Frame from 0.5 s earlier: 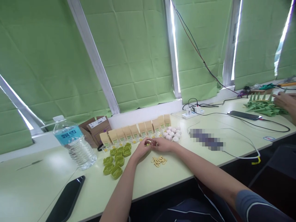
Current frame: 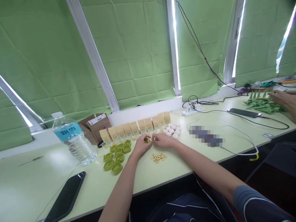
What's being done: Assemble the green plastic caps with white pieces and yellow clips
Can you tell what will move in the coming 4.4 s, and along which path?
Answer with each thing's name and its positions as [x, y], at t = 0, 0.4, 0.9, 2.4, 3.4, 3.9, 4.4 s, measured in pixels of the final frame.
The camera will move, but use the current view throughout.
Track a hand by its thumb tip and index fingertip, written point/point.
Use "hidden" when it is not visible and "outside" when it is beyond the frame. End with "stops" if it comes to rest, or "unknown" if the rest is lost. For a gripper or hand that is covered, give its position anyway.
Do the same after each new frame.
right hand: [155, 142]/[153, 142] [153, 141]/[149, 140] [152, 141]/[150, 139] [153, 139]/[150, 137] [152, 139]/[150, 137] [153, 139]/[150, 138] [153, 140]/[150, 139]

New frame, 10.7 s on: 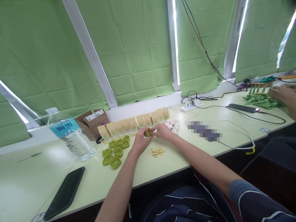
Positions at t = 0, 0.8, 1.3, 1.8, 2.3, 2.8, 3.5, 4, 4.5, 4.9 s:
right hand: [150, 134]/[149, 133] [151, 134]/[150, 133] [152, 134]/[151, 135] [151, 135]/[150, 135] [151, 135]/[150, 137] [150, 134]/[149, 134] [150, 127]/[153, 136] [149, 129]/[153, 136] [149, 130]/[153, 137] [151, 127]/[152, 134]

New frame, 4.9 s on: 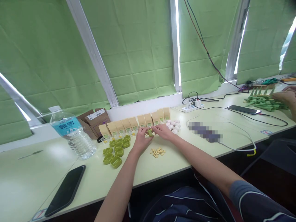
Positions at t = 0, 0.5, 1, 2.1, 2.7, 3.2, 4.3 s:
left hand: [152, 136]/[152, 129] [152, 136]/[151, 129] [152, 136]/[152, 129] [152, 137]/[153, 129] [150, 134]/[152, 129] [151, 134]/[151, 131] [151, 134]/[149, 138]
right hand: [152, 127]/[153, 134] [154, 129]/[152, 130] [153, 132]/[151, 132] stops

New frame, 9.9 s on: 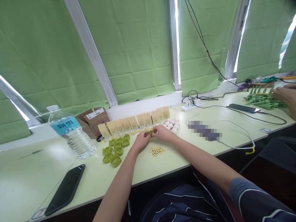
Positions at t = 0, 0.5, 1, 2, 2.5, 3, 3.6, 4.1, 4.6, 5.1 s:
right hand: [152, 134]/[155, 135] [152, 134]/[154, 135] [152, 134]/[154, 135] [152, 135]/[154, 136] [152, 135]/[154, 136] [152, 133]/[155, 136] [152, 133]/[155, 136] [152, 133]/[155, 135] [155, 126]/[156, 129] [163, 128]/[163, 125]

